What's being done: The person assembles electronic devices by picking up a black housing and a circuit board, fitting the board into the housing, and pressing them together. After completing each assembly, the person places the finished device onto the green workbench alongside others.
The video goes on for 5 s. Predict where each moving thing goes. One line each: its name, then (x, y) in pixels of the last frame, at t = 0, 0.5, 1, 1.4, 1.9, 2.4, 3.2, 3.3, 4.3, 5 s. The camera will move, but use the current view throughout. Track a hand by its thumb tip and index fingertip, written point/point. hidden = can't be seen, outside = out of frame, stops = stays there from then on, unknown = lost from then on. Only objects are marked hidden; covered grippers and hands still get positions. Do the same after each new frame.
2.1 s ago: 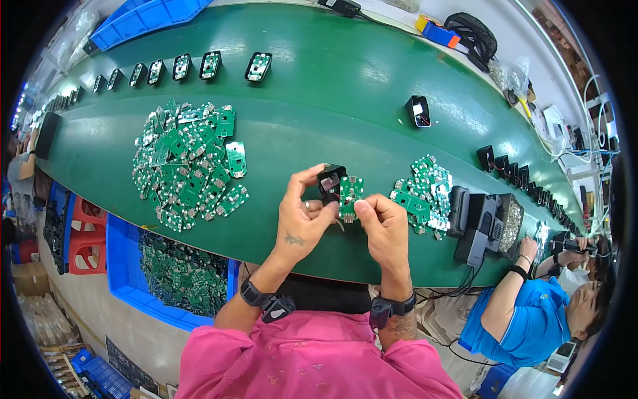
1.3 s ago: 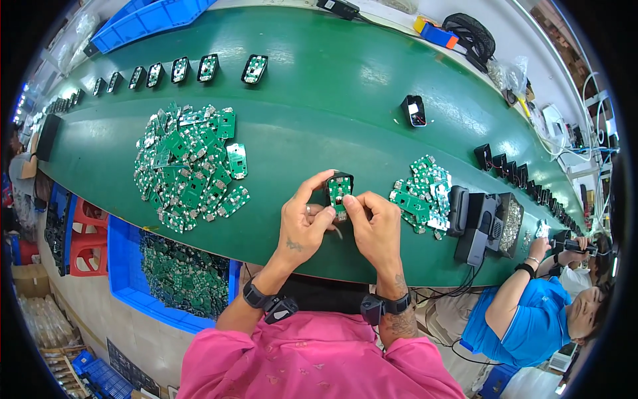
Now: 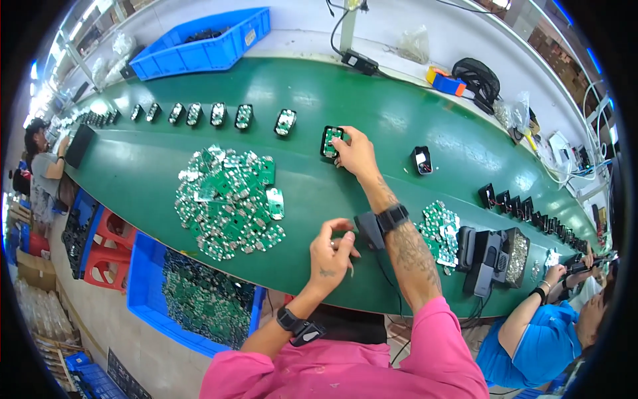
black plastic housing: (423, 161) (427, 156) (378, 241) (376, 246) (367, 233) (362, 231) (379, 232) (377, 230) (369, 226) (371, 227)
green circuit board: (423, 242) (423, 242) (423, 242) (423, 242) (422, 241) (373, 255) (371, 245) (368, 246) (363, 239) (365, 241)
left hand: (350, 234)/(347, 224) (357, 237)/(355, 227) (370, 264)/(364, 222) (368, 269)/(376, 237) (362, 258)/(367, 243) (357, 254)/(362, 249) (371, 266)/(358, 220) (370, 264)/(356, 216) (360, 248)/(349, 216) (361, 249)/(354, 218)
right hand: (335, 140)/(338, 130) (419, 165)/(437, 150) (368, 261)/(376, 257) (410, 254)/(417, 242) (429, 246)/(426, 245) (386, 251)/(378, 249) (383, 237)/(380, 239) (378, 237)/(382, 234) (373, 245)/(376, 244) (372, 251)/(374, 248)

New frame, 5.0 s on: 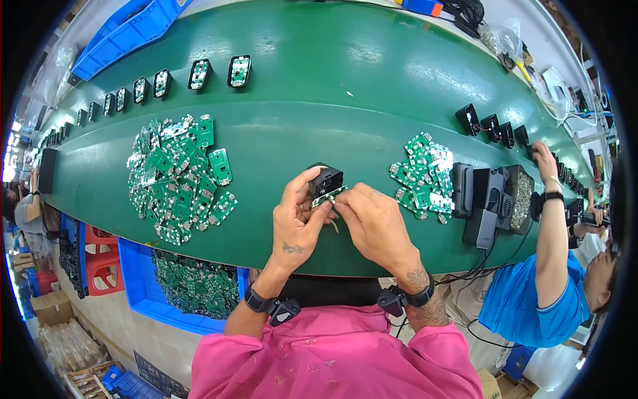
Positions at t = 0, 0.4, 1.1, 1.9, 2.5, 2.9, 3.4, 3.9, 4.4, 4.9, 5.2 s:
black plastic housing: (325, 183) (331, 186) (316, 181) (332, 195) (321, 189) (313, 188) (310, 184) (309, 185) (305, 186) (310, 192) (310, 140)
green circuit board: (329, 196) (331, 200) (323, 193) (350, 206) (322, 215) (316, 200) (312, 189) (308, 186) (304, 187) (310, 193) (312, 140)
left hand: (329, 204)/(314, 167) (329, 206)/(323, 173) (324, 202)/(301, 164) (337, 217)/(331, 176) (326, 207)/(311, 170) (311, 200)/(298, 166) (308, 198)/(298, 163) (306, 186)/(299, 164) (298, 184)/(298, 168) (303, 188)/(302, 173) (287, 177)/(279, 158)
right hand: (342, 206)/(343, 202) (346, 208)/(347, 205) (341, 199)/(343, 191) (357, 194)/(362, 213) (333, 220)/(338, 224) (326, 204)/(335, 210) (324, 190)/(335, 200) (321, 189)/(334, 201) (317, 191)/(318, 164) (315, 188)/(311, 168) (315, 135)/(313, 117)

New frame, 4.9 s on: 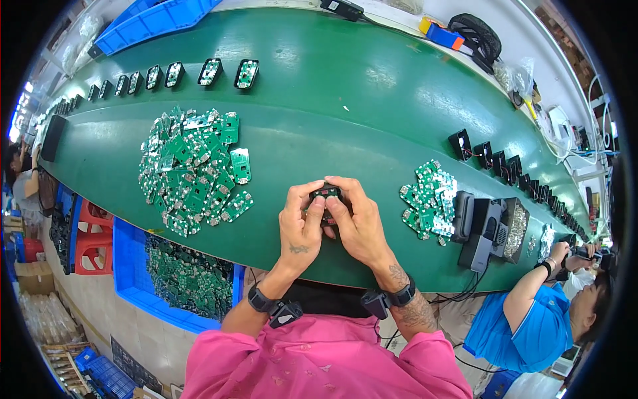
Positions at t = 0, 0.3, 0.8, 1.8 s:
black plastic housing: (327, 202) (332, 154) (289, 83) (289, 83)
green circuit board: (327, 203) (334, 154) (289, 82) (289, 82)
black plastic housing: (460, 145) (460, 145) (460, 145) (345, 201)
left hand: (319, 198)/(319, 184) (306, 186)/(298, 167) (306, 191)/(308, 181) (342, 226)/(325, 178)
right hand: (330, 200)/(328, 181) (335, 150)/(335, 133) (328, 88)/(340, 79) (388, 209)/(405, 180)

